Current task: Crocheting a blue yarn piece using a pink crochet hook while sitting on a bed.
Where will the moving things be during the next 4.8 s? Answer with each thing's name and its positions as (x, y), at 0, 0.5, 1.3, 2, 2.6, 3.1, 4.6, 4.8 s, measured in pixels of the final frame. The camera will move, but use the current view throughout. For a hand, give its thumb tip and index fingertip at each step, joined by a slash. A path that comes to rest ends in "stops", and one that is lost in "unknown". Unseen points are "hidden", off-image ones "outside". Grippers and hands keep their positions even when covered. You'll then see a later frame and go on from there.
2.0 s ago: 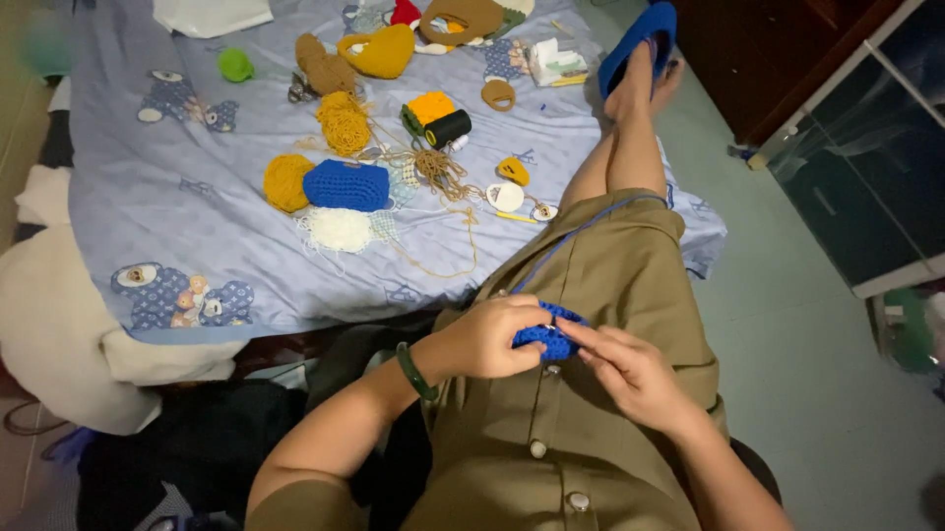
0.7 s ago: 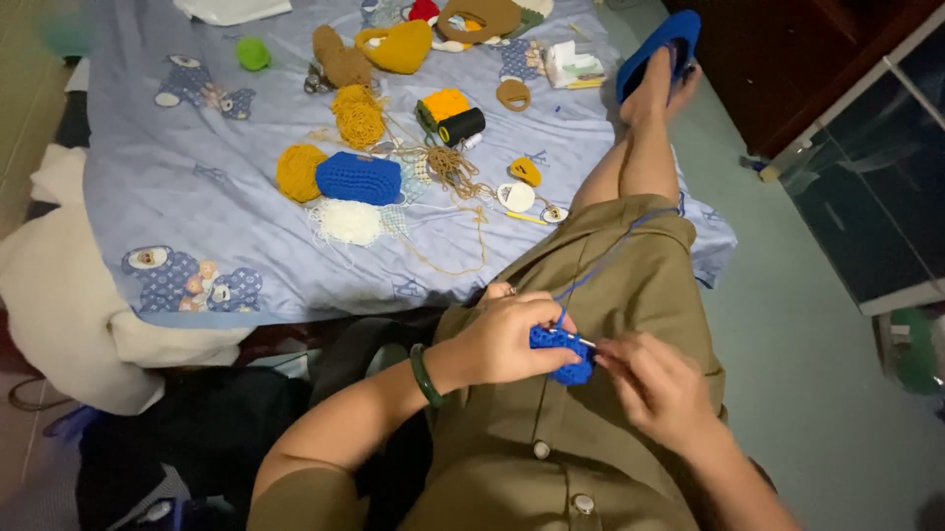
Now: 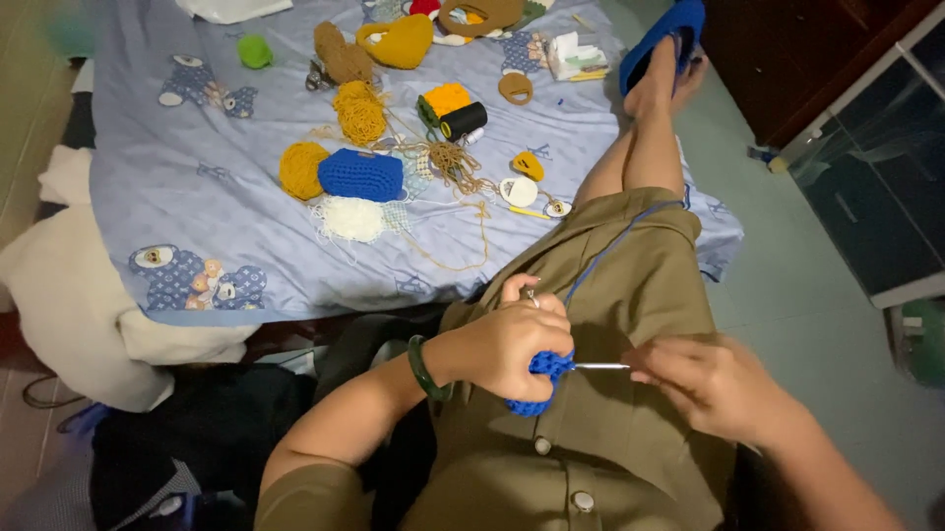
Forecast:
blue crochet piece: (543, 379) (574, 374) (553, 370) (563, 292) (581, 364) (575, 349) (550, 381) (547, 385)
pink crochet hook: (608, 366) (586, 347) (577, 362) (563, 289) (590, 370) (596, 345) (608, 372) (614, 378)
left hand: (540, 377)/(534, 361) (578, 374)/(541, 358) (548, 380)/(538, 362) (571, 319)/(558, 314) (566, 377)/(569, 375) (571, 366)/(554, 367) (544, 387)/(540, 368) (545, 385)/(540, 372)
right hand: (645, 374)/(629, 367) (607, 357)/(582, 337) (627, 371)/(592, 358) (594, 323)/(580, 308) (648, 385)/(600, 360) (612, 361)/(593, 337) (652, 381)/(628, 368) (646, 386)/(630, 382)

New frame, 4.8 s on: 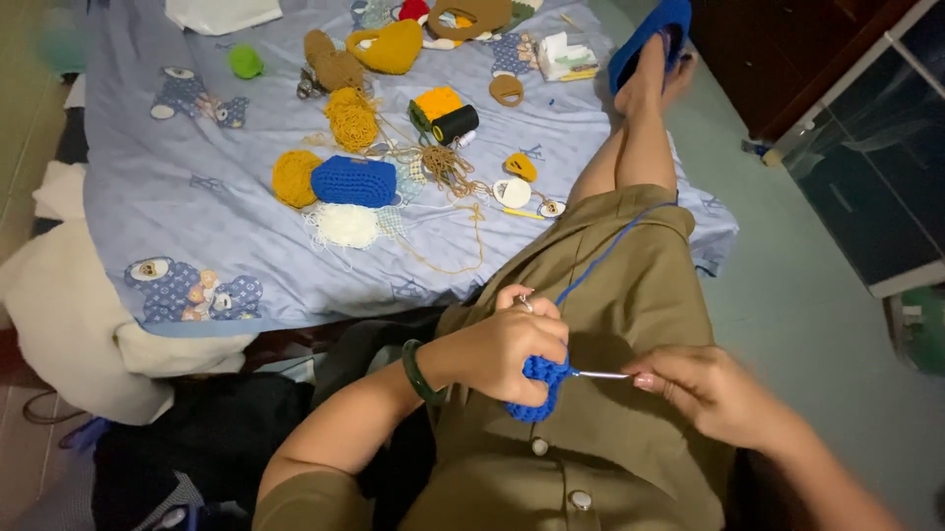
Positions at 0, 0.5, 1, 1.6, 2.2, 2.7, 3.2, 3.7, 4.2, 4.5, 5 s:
blue crochet piece: (542, 385) (566, 378) (554, 359) (552, 291) (576, 353) (572, 339) (555, 316) (561, 355) (546, 364) (545, 375) (567, 378)
pink crochet hook: (610, 376) (568, 343) (576, 353) (558, 291) (585, 346) (581, 333) (579, 326) (578, 337) (597, 358) (613, 371) (576, 341)
left hand: (540, 385)/(535, 372) (572, 369)/(536, 358) (548, 365)/(543, 352) (571, 325)/(556, 310) (565, 363)/(560, 365) (567, 360)/(559, 346) (577, 336)/(576, 298) (574, 357)/(569, 341) (538, 370)/(529, 361) (534, 375)/(532, 367) (571, 362)/(542, 354)
right hand: (641, 383)/(626, 379) (594, 352)/(569, 335) (626, 368)/(594, 353) (591, 325)/(572, 315) (629, 365)/(598, 342) (612, 360)/(590, 330) (592, 346)/(591, 319) (598, 354)/(595, 340) (627, 364)/(642, 369) (644, 377)/(635, 373) (594, 354)/(576, 337)

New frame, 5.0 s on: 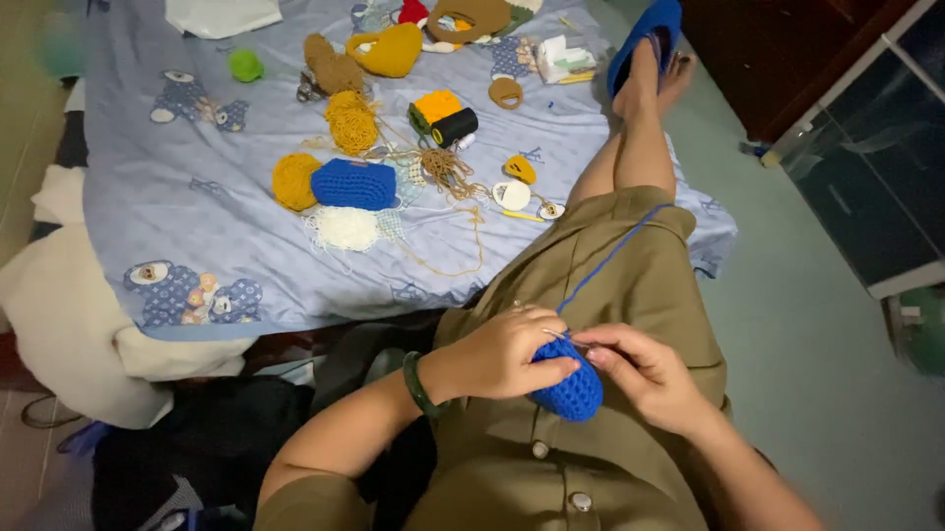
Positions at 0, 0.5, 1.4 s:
blue crochet piece: (569, 381) (563, 379) (569, 295)
pink crochet hook: (577, 344) (574, 362) (565, 297)
left hand: (572, 364)/(543, 356) (544, 377)/(544, 371) (567, 327)/(553, 320)
right hand: (595, 356)/(577, 339) (616, 375)/(584, 356) (607, 334)/(584, 310)

